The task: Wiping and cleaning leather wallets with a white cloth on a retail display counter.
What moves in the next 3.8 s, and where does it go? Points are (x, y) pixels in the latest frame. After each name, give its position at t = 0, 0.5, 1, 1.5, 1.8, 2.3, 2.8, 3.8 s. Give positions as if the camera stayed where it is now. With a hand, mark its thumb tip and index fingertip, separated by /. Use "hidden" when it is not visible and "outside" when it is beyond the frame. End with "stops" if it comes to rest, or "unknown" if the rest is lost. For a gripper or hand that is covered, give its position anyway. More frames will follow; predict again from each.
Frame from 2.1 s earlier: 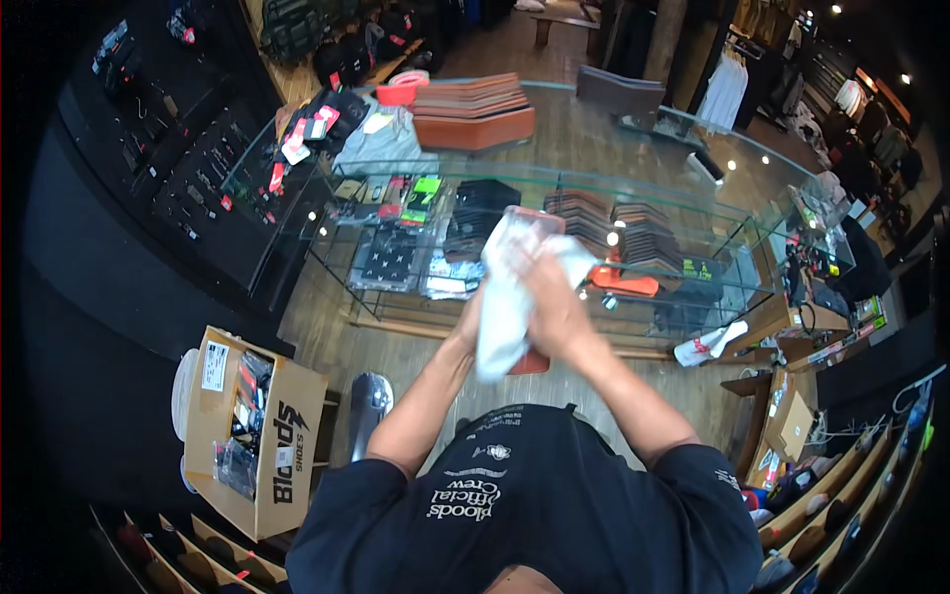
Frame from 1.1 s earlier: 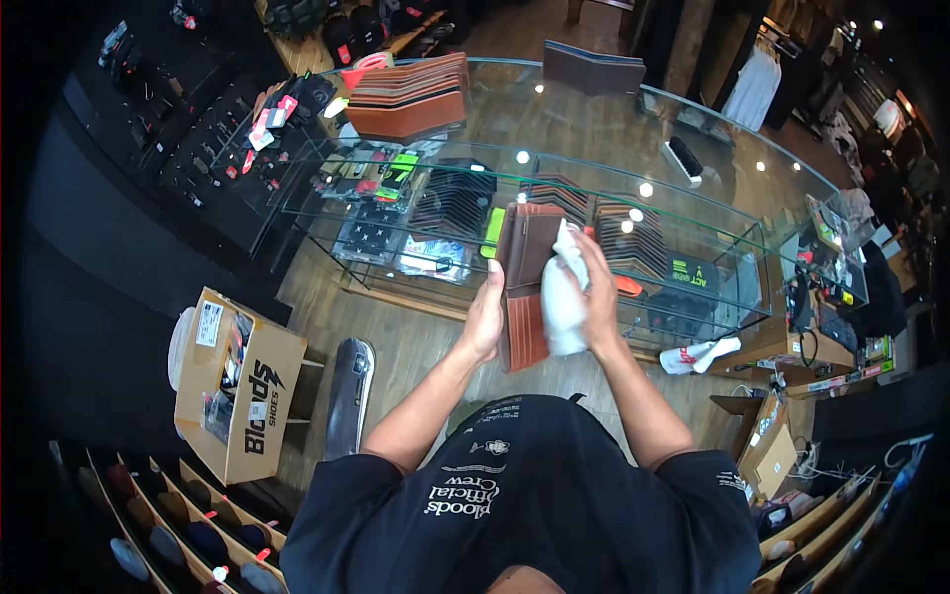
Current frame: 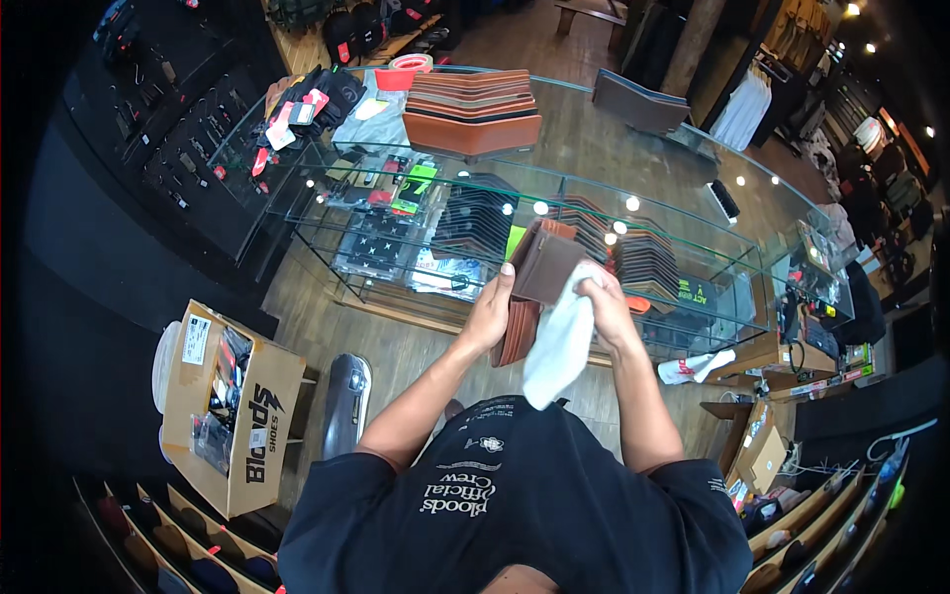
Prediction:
white cloth: (561, 339) (525, 329) (560, 268) (552, 264) (538, 275) (600, 266) (590, 350) (568, 333)
brown wallet with tan interior: (534, 288) (532, 247) (514, 279) (501, 266) (500, 274) (522, 299) (537, 325) (545, 264)
left hand: (506, 266)/(531, 273) (497, 297)/(536, 291) (498, 264)/(545, 268) (482, 252)/(537, 256) (481, 260)/(533, 263) (444, 278)/(542, 274) (538, 346)/(535, 289) (480, 297)/(508, 270)
right hand: (575, 291)/(563, 270) (539, 280)/(526, 265) (551, 293)/(547, 250) (539, 295)/(534, 252) (543, 296)/(537, 257) (618, 263)/(605, 251) (608, 306)/(596, 300) (586, 279)/(582, 266)

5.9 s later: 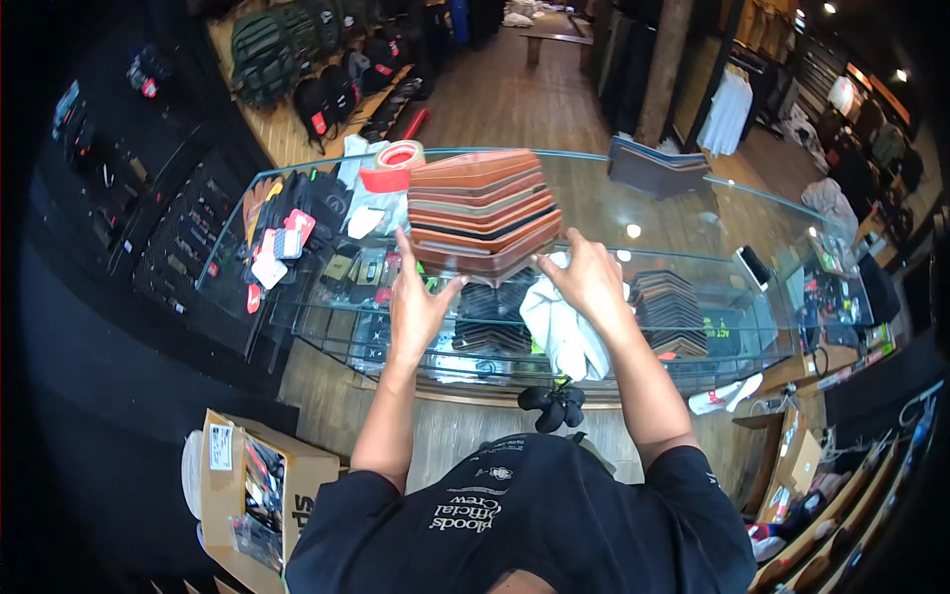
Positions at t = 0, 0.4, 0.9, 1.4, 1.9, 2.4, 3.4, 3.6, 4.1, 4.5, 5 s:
white cloth: (561, 327) (577, 332) (499, 345) (473, 310) (497, 338) (494, 341) (534, 308) (580, 330) (705, 351) (712, 348) (635, 364)
brown wallet with tan interior: (487, 267) (491, 267) (477, 262) (483, 230) (480, 239) (441, 274) (483, 246) stops
dark brown wallet: (656, 175) (656, 175) (656, 175) (656, 175) (656, 175) (656, 175) (656, 175) (656, 175) (652, 173) (654, 171) (630, 264)
stack of brown leather wallets: (481, 208) (481, 208) (481, 206) (478, 188) (468, 191) stops
left hand: (464, 283)/(393, 228) (429, 229)/(396, 189) (490, 146)/(482, 147) (499, 152)/(495, 151) (498, 147)/(487, 141) (475, 137)/(470, 137) (439, 253)/(426, 203) (491, 235)/(494, 188) (650, 196)/(658, 162) (648, 194)/(641, 177) (588, 324)/(618, 290)
right hand: (542, 263)/(568, 239) (566, 275)/(583, 251) (484, 277)/(490, 274) (467, 245)/(476, 250) (486, 268)/(491, 266) (476, 284)/(494, 247) (553, 242)/(563, 236) (600, 265)/(599, 253) (743, 302)/(732, 298) (737, 313)/(729, 288) (638, 348)/(648, 309)

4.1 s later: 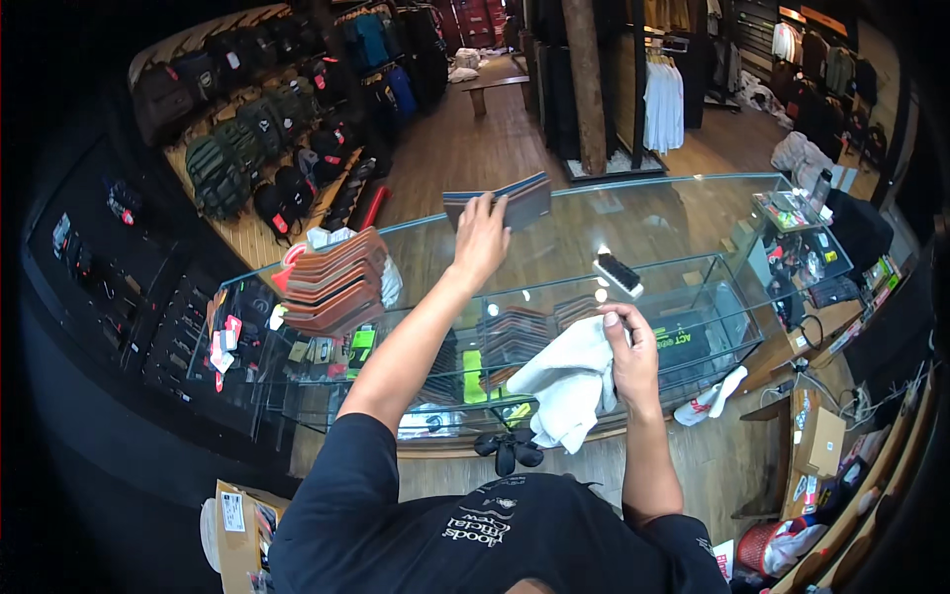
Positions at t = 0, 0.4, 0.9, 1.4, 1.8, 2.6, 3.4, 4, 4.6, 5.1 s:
white cloth: (567, 380) (569, 376) (425, 405) (385, 519) (371, 531) (494, 506) (518, 515) (472, 530) (442, 514) (479, 514)
dark brown wallet: (505, 209) (498, 208) (431, 315) (366, 441) (348, 458) (459, 487) (488, 429) (439, 462) (391, 481) (412, 451)
left hand: (508, 231)/(504, 197) (491, 233)/(481, 219) (383, 373)/(432, 338) (350, 459)/(383, 436) (373, 509)/(390, 470) (459, 516)/(462, 464) (496, 480)/(508, 445) (419, 482)/(458, 440) (356, 490)/(401, 446) (369, 449)/(396, 422)
right hand: (603, 317)/(598, 314) (590, 333)/(589, 304) (432, 390)/(416, 355) (385, 478)/(363, 470) (369, 514)/(349, 482) (458, 498)/(445, 417) (521, 501)/(501, 449) (480, 525)/(464, 490) (436, 513)/(429, 468) (474, 500)/(473, 480)

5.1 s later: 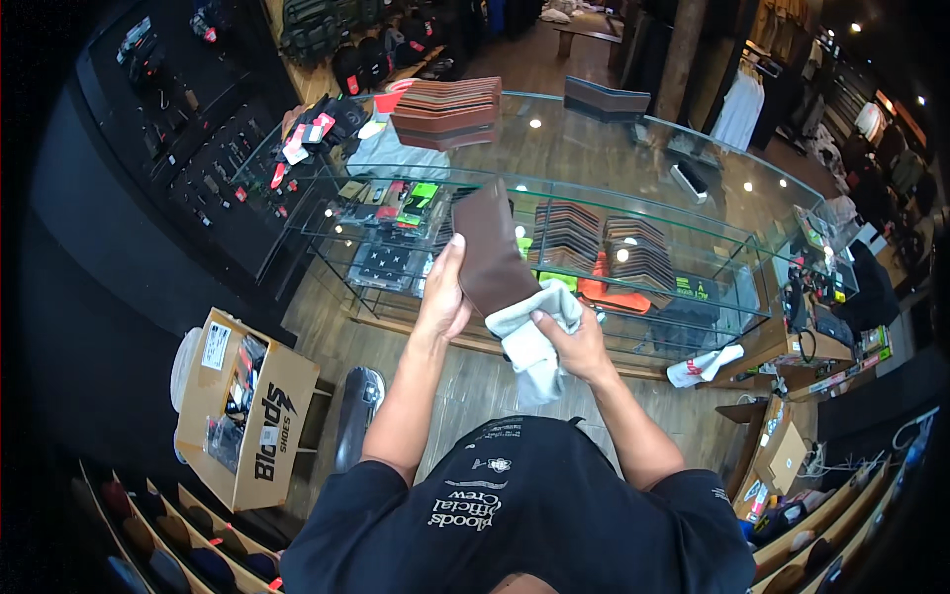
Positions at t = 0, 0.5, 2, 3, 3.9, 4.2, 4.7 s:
white cloth: (531, 339) (505, 348) (508, 299) (584, 355) (531, 217) (503, 190) (515, 193)
dark brown wallet: (491, 255) (484, 260) (524, 239) (537, 281) (456, 163) (437, 141) (446, 136)
left hand: (456, 238)/(482, 228) (459, 256)/(507, 255) (487, 275)/(510, 255) (492, 252)/(545, 243) (387, 182)/(404, 168) (403, 157)/(380, 138) (445, 156)/(394, 124)
right hand: (535, 319)/(535, 303) (519, 359)/(505, 322) (518, 313)/(512, 270) (599, 332)/(584, 303) (515, 167)/(518, 166) (489, 143)/(504, 132) (510, 144)/(520, 144)

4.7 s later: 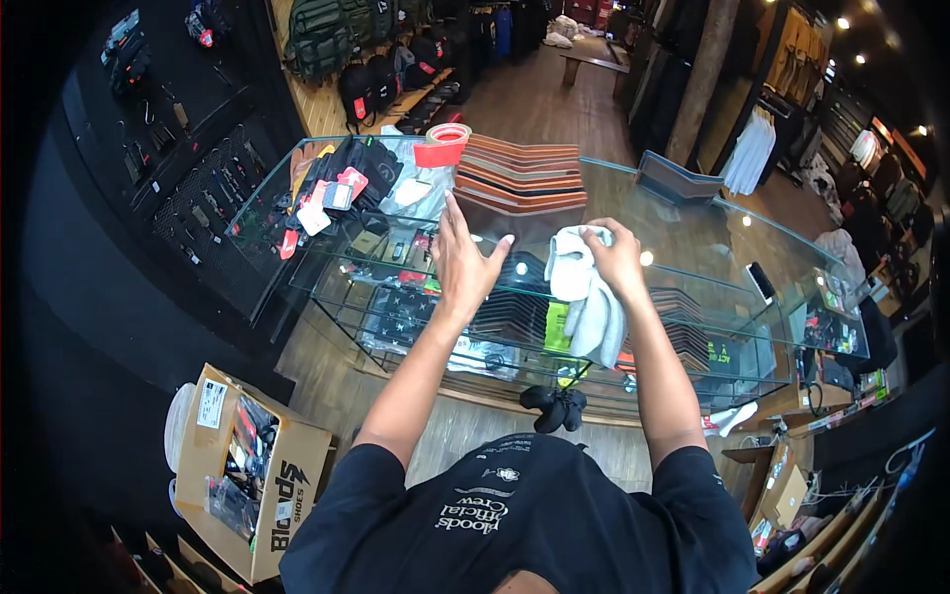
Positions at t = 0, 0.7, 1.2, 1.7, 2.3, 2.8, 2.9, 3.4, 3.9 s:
white cloth: (585, 290) (671, 265) (668, 259) (703, 320) (664, 355) (535, 428) (537, 429) (511, 479) (609, 456)
brown wallet with dark stripe: (680, 178) (680, 178) (677, 180) (663, 282) (634, 292) (532, 358) (528, 363) (504, 384) hidden
left hand: (506, 242)/(443, 196) (513, 266)/(487, 220) (590, 283)/(576, 245) (626, 271)/(642, 260) (625, 314)/(602, 278) (535, 411)/(556, 361) (520, 428)/(543, 386) (502, 460)/(513, 420) (574, 442)/(585, 405)
right hand: (584, 233)/(590, 229) (683, 195)/(697, 177) (674, 192)/(682, 181) (692, 289)/(686, 269) (659, 314)/(653, 298) (555, 444)/(545, 397) (555, 428)/(543, 379) (543, 479)/(528, 439) (629, 452)/(621, 406)

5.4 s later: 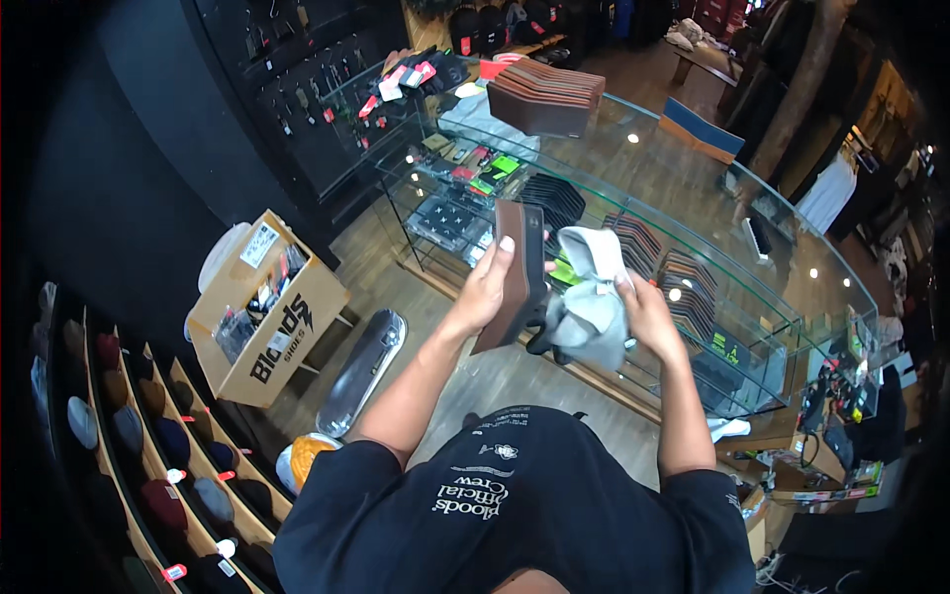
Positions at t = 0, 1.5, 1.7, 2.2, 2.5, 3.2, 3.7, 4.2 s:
white cloth: (589, 297) (494, 325) (520, 327) (529, 313) (531, 320) (555, 312) (586, 303) (589, 320)
brown wallet with dark stripe: (515, 275) (486, 257) (498, 283) (504, 280) (509, 276) (521, 314) (540, 326) (530, 317)
left hand: (508, 238)/(538, 233) (493, 309)/(504, 244) (486, 291)/(526, 265) (490, 291)/(532, 275) (495, 287)/(537, 277) (515, 279)/(553, 279) (541, 281)/(566, 281) (540, 262)/(541, 270)
right hand: (613, 283)/(608, 279) (499, 343)/(507, 283) (540, 307)/(529, 281) (548, 293)/(547, 268) (549, 295)/(545, 273) (569, 297)/(566, 277) (584, 299)/(585, 280) (593, 291)/(595, 276)

